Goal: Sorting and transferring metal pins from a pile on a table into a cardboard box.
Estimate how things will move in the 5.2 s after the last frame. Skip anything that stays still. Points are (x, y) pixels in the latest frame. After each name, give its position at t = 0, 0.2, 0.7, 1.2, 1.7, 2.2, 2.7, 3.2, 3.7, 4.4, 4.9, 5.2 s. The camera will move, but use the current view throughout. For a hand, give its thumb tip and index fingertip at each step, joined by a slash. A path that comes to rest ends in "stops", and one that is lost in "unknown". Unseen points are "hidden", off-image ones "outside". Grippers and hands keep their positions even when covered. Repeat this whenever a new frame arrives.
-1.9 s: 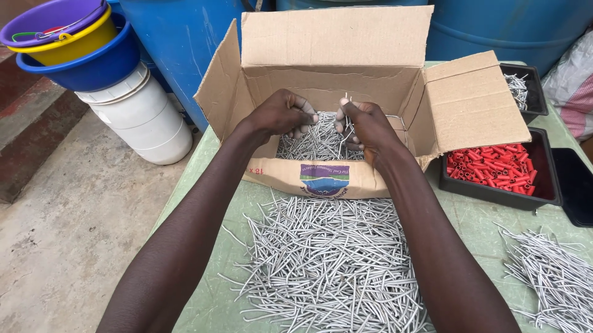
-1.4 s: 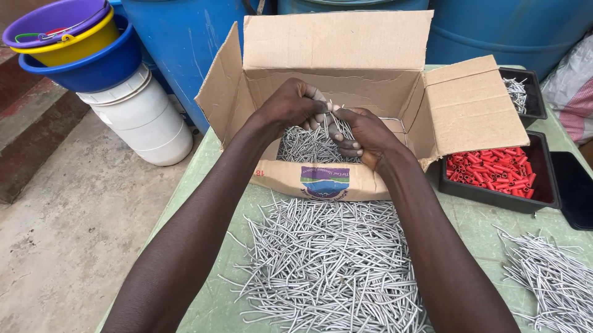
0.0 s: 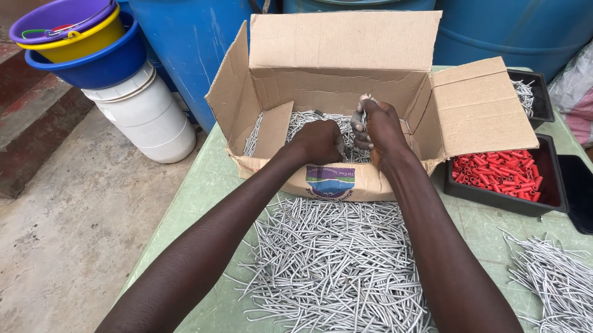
bunch of grey metal pins: (364, 117) (360, 116) (347, 120) (358, 121) (357, 118) (373, 97) outside hidden hidden hidden hidden hidden
left hand: (342, 158)/(341, 150) (333, 126)/(340, 125) (338, 97)/(342, 93) (311, 125)/(320, 122) (310, 120)/(315, 118) (343, 119)/(344, 113) (345, 150)/(346, 144) (337, 154)/(344, 150) (315, 121)/(318, 114) (297, 106)/(286, 88) (303, 120)/(298, 99) (304, 123)/(306, 106)
right hand: (360, 98)/(356, 110) (356, 96)/(354, 111) (341, 101)/(337, 113) (348, 104)/(345, 113) (345, 108)/(338, 111) (369, 81)/(360, 95) (583, 262)/outside outside (530, 237)/(526, 204) (314, 177)/(307, 138) (345, 119)/(353, 107) (377, 123)/(387, 117)

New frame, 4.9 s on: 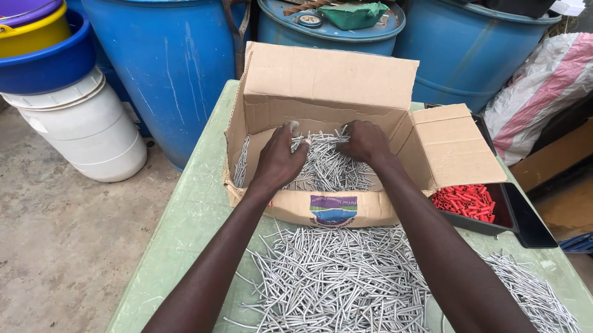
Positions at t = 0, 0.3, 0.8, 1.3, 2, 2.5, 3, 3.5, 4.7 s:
bunch of grey metal pins: hidden hidden hidden hidden hidden (322, 138) (335, 137) (332, 132) (323, 135)
left hand: (306, 146)/(297, 126) (305, 149)/(304, 132) (305, 151)/(307, 140) (309, 154)/(311, 139) (326, 155)/(332, 150) (324, 149)/(328, 149) (333, 144)/(339, 138) (331, 138)/(337, 135) (325, 135)/(332, 133)
right hand: (335, 145)/(340, 133) (365, 149)/(372, 144) (330, 155)/(328, 150) (332, 150)/(339, 143) (374, 165)/(379, 155) (361, 155)/(354, 153) (357, 137)/(354, 135) (341, 122)/(340, 122) (337, 123)/(336, 119)

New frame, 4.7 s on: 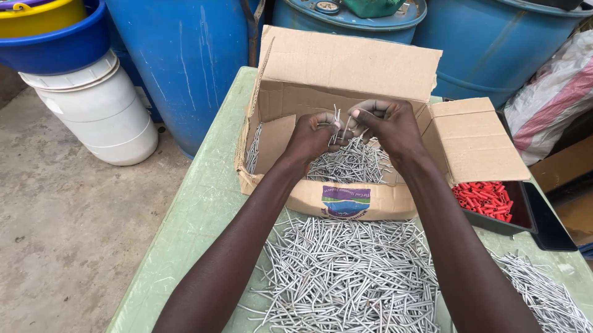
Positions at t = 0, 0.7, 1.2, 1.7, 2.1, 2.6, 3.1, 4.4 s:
bunch of grey metal pins: (335, 127) (336, 127) (336, 129) (333, 127) (326, 126) (302, 121) (302, 123) (305, 117)
left hand: (338, 127)/(345, 125) (337, 130)/(348, 128) (336, 129)/(346, 128) (335, 127)/(342, 126) (327, 125)/(334, 122) (302, 115)/(309, 114) (298, 118)/(305, 113) (307, 108)/(317, 112)
right hand: (351, 114)/(350, 111) (376, 149)/(371, 141) (374, 151)/(371, 149) (366, 146)/(359, 148) (353, 132)/(351, 133) (339, 121)/(333, 121) (359, 160)/(354, 152) (349, 156)/(345, 153)

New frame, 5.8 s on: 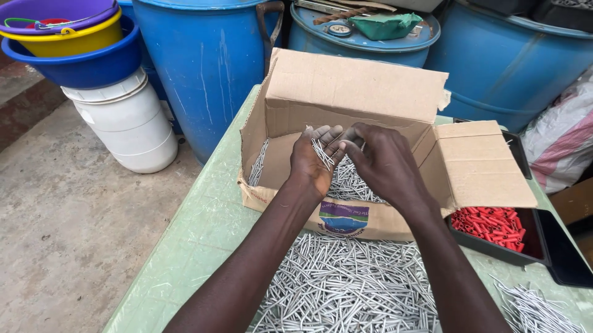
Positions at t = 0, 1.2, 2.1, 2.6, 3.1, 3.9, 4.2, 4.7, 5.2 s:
bunch of grey metal pins: hidden hidden hidden hidden hidden (370, 163) (370, 166) (384, 160) (396, 152)
left hand: (312, 127)/(326, 130) outside outside (494, 287)/(524, 261) (349, 161)/(360, 152) (358, 170)/(364, 160) (360, 163)/(368, 165) (356, 192)/(362, 179) (352, 181)/(351, 180)
right hand: (345, 147)/(342, 148) outside outside outside (383, 194)/(374, 175) (372, 162)/(366, 172) (369, 168)/(362, 175) (383, 158)/(371, 163) (396, 150)/(385, 155)

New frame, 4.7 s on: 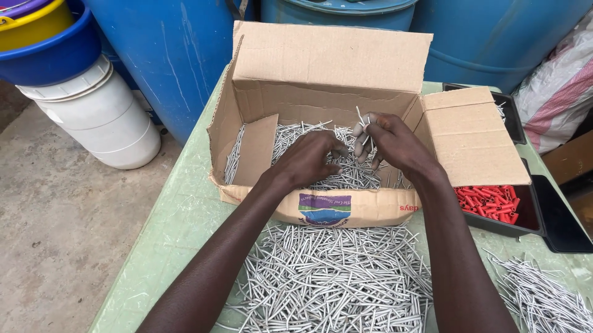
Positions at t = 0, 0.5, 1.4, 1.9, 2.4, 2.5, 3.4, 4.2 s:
bunch of grey metal pins: (364, 132) (377, 122) (351, 113) (388, 119) (390, 120) (390, 118) (353, 133) (350, 121)
left hand: (337, 169)/(342, 155) (333, 157)/(333, 156) (340, 132)/(347, 130) (332, 162)/(345, 148) (338, 160)/(345, 154) (336, 162)/(342, 155) (341, 121)/(339, 112) (333, 124)/(341, 120)
right hand: (363, 130)/(350, 136) (377, 120)/(365, 126) (337, 113)/(333, 133) (382, 106)/(370, 109) (383, 108)/(374, 107) (383, 108)/(376, 108) (349, 125)/(339, 136) (344, 118)/(338, 129)

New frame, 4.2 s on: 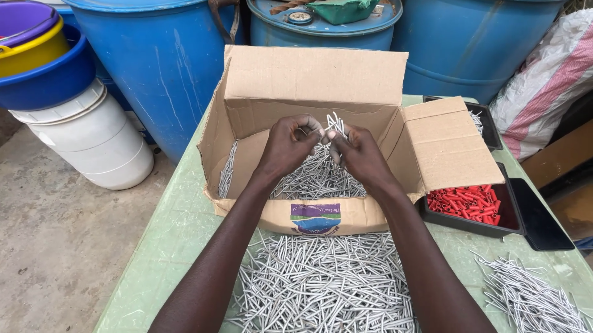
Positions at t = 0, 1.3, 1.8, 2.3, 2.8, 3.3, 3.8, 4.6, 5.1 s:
left hand: (319, 138)/(326, 134) (307, 134)/(311, 129) (311, 142)/(315, 137) (320, 148)/(326, 133) (322, 147)/(327, 135) (325, 147)/(330, 135) (325, 143)/(328, 135) (319, 131)/(317, 135) (316, 131)/(314, 136)
right hand: (328, 133)/(323, 143) (347, 161)/(345, 149) (337, 165)/(331, 154) (340, 147)/(338, 140) (332, 153)/(326, 148) (328, 147)/(324, 152) (334, 146)/(328, 151) (337, 139)/(338, 147) (341, 130)/(333, 127)

